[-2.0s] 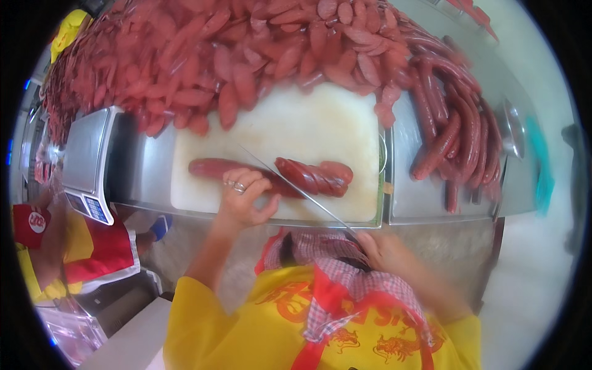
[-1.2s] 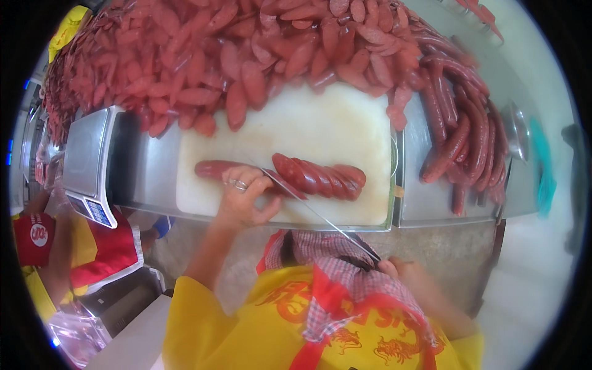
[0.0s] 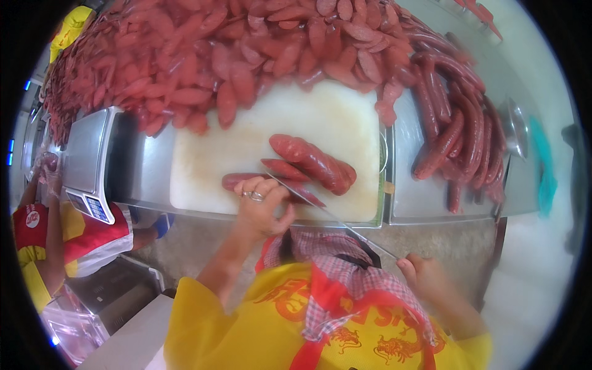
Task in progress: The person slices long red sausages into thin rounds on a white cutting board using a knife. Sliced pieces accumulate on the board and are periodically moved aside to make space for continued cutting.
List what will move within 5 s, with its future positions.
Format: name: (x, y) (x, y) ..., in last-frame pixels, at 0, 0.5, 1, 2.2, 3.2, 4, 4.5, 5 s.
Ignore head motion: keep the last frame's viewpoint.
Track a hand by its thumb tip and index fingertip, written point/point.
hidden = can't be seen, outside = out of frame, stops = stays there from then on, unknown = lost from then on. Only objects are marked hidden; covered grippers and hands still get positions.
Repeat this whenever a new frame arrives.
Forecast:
long kitchen knife: (344, 224) (288, 185) (300, 203) (313, 226) (261, 196) (352, 203) (401, 37) (494, 153)
long red sausage: (268, 187) (269, 187) (263, 188) (257, 188) (259, 186) (301, 154) outside hidden
left hand: (287, 205)/(286, 194) (283, 203)/(277, 193) (278, 207)/(273, 198) (257, 202)/(249, 193) (248, 200)/(240, 191) (331, 176)/(275, 152) outside outside
right hand: (398, 262)/(408, 270) (323, 208)/(332, 217) (340, 228)/(353, 237) (365, 264)/(374, 267) (285, 214)/(306, 224) (381, 214)/(379, 248) (418, 53)/(401, 89) (499, 182)/(470, 195)

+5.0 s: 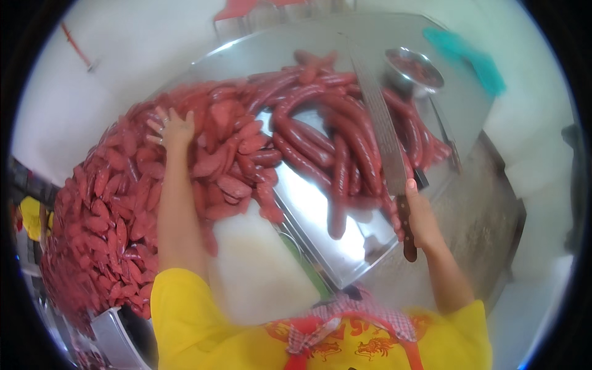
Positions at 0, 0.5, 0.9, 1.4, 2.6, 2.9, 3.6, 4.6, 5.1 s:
long kitchen knife: (390, 153) (407, 196) (378, 196) (284, 271) (263, 298) (256, 302) (241, 308) (285, 308) (261, 314)
long red sausage: (303, 165) (327, 185) (335, 240) (230, 321) (223, 328) (226, 328) (218, 332) stops
left hand: (190, 112)/(171, 108) (304, 184)/(318, 169) (326, 245)/(314, 219) (232, 320)/(223, 311) (264, 310)/(252, 312) (265, 313)/(253, 316) (262, 314)/(253, 315) (248, 322)/(239, 322) (242, 327)/(233, 326)
right hand: (414, 177)/(395, 212) (428, 227)/(405, 256) (411, 233)/(395, 263) (332, 279)/(346, 295) (295, 292)/(313, 281) (285, 296)/(304, 289) (270, 305)/(289, 296) (330, 307)/(354, 298) (302, 315)/(322, 305)

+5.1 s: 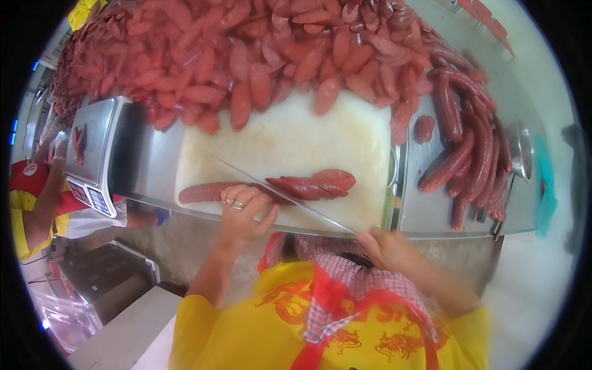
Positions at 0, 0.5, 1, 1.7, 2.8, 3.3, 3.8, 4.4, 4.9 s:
long kitchen knife: (307, 207) (267, 190) (259, 191) (330, 171) (338, 179) (352, 178) (322, 206) (336, 229) (286, 192)
long red sausage: (245, 192) (236, 193) (229, 193) (252, 172) (246, 180) (258, 176) (248, 187) (246, 180) (242, 179)
left hand: (272, 207)/(270, 199) (265, 205)/(261, 200) (262, 206)/(255, 198) (271, 180)/(257, 152) (312, 178)/(314, 177) (247, 160)/(237, 134) (268, 194)/(254, 189) (265, 196)/(263, 190) (254, 193)/(250, 188)
right hand: (359, 237)/(370, 241) (301, 210)/(317, 214) (294, 213)/(316, 218) (369, 198)/(363, 243) (385, 217)/(373, 257) (399, 223)/(382, 259) (372, 240)/(373, 254) (389, 266)/(401, 274) (323, 221)/(332, 218)

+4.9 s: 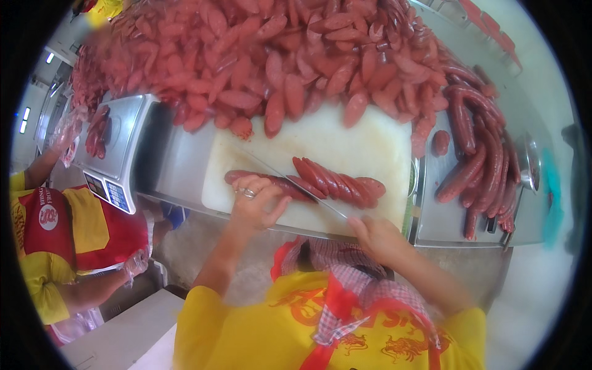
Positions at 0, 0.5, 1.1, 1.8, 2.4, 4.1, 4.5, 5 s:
long kitchen knife: (314, 198) (282, 188) (279, 191) (256, 182) (250, 186) (374, 229) (426, 118) (498, 161)
long red sausage: (273, 184) (271, 184) (271, 183) (274, 182) (279, 181) (332, 176) (412, 49) hidden
left hand: (283, 198)/(281, 192) (280, 201)/(277, 194) (267, 196)/(263, 191) (253, 195)/(248, 188) (246, 194)/(243, 189) (369, 193)/(320, 162) (411, 69)/(386, 31) (408, 48)/(391, 26)
right hand: (350, 227)/(356, 225) (320, 209)/(333, 215) (311, 213)/(328, 222) (288, 205)/(302, 202) (279, 204)/(299, 215) (404, 238)/(397, 269) (446, 135)/(430, 173) (504, 188)/(482, 208)

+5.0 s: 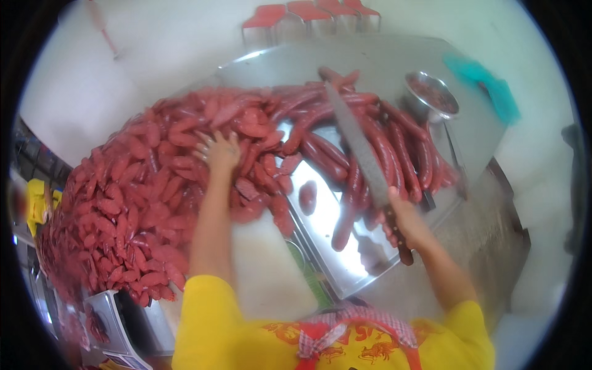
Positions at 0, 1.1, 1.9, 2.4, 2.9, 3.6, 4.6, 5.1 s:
long kitchen knife: (368, 166) (364, 195) (285, 288) (269, 296) (301, 307) (293, 306) (241, 308) (272, 317)
short red sausage: hidden (264, 204) (234, 307) (232, 306) stops
left hand: (234, 135)/(212, 127) (265, 206)/(268, 199) (253, 312)/(244, 310) (252, 309)/(242, 310) (250, 309)/(242, 310) (243, 313)/(234, 314) (231, 318)/(224, 317) (226, 319)/(219, 318)
right hand: (394, 184)/(384, 222) (404, 240)/(389, 270) (329, 294)/(348, 295) (300, 294)/(325, 291) (343, 311)/(366, 307) (339, 312)/(355, 311) (268, 317)/(281, 310) (303, 324)/(320, 317)

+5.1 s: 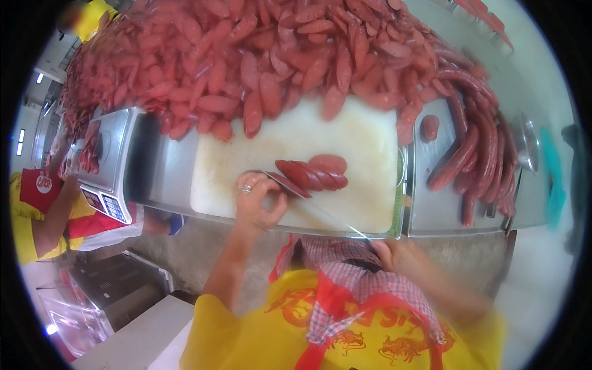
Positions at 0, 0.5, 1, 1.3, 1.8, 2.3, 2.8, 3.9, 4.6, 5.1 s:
long kitchen knife: (333, 217) (318, 213) (282, 186) (302, 204) (343, 201) (357, 204) (445, 93) (523, 182) (363, 188) (377, 225)
short red sausage: (287, 180) (288, 178) (286, 176) (290, 176) (294, 168) (306, 156) outside hidden hidden hidden
short red sausage: hidden hidden hidden hidden hidden hidden hidden (485, 67) (296, 194) (298, 197)
left hand: (278, 194)/(276, 188) (271, 193)/(267, 187) (262, 192)/(259, 187) (266, 193)/(261, 187) (267, 184)/(250, 178) (338, 162)/(290, 141) (365, 9)/outside (463, 75)/(466, 60) (321, 200)/(311, 190) (321, 211)/(317, 209)
right hand: (369, 241)/(378, 244) (364, 242)/(375, 245) (323, 217)/(324, 208) (330, 224)/(345, 227) (386, 216)/(388, 241) (387, 211)/(389, 249) (459, 117)/(438, 150) (512, 213)/(488, 219) (407, 218)/(405, 235) (427, 250)/(434, 254)

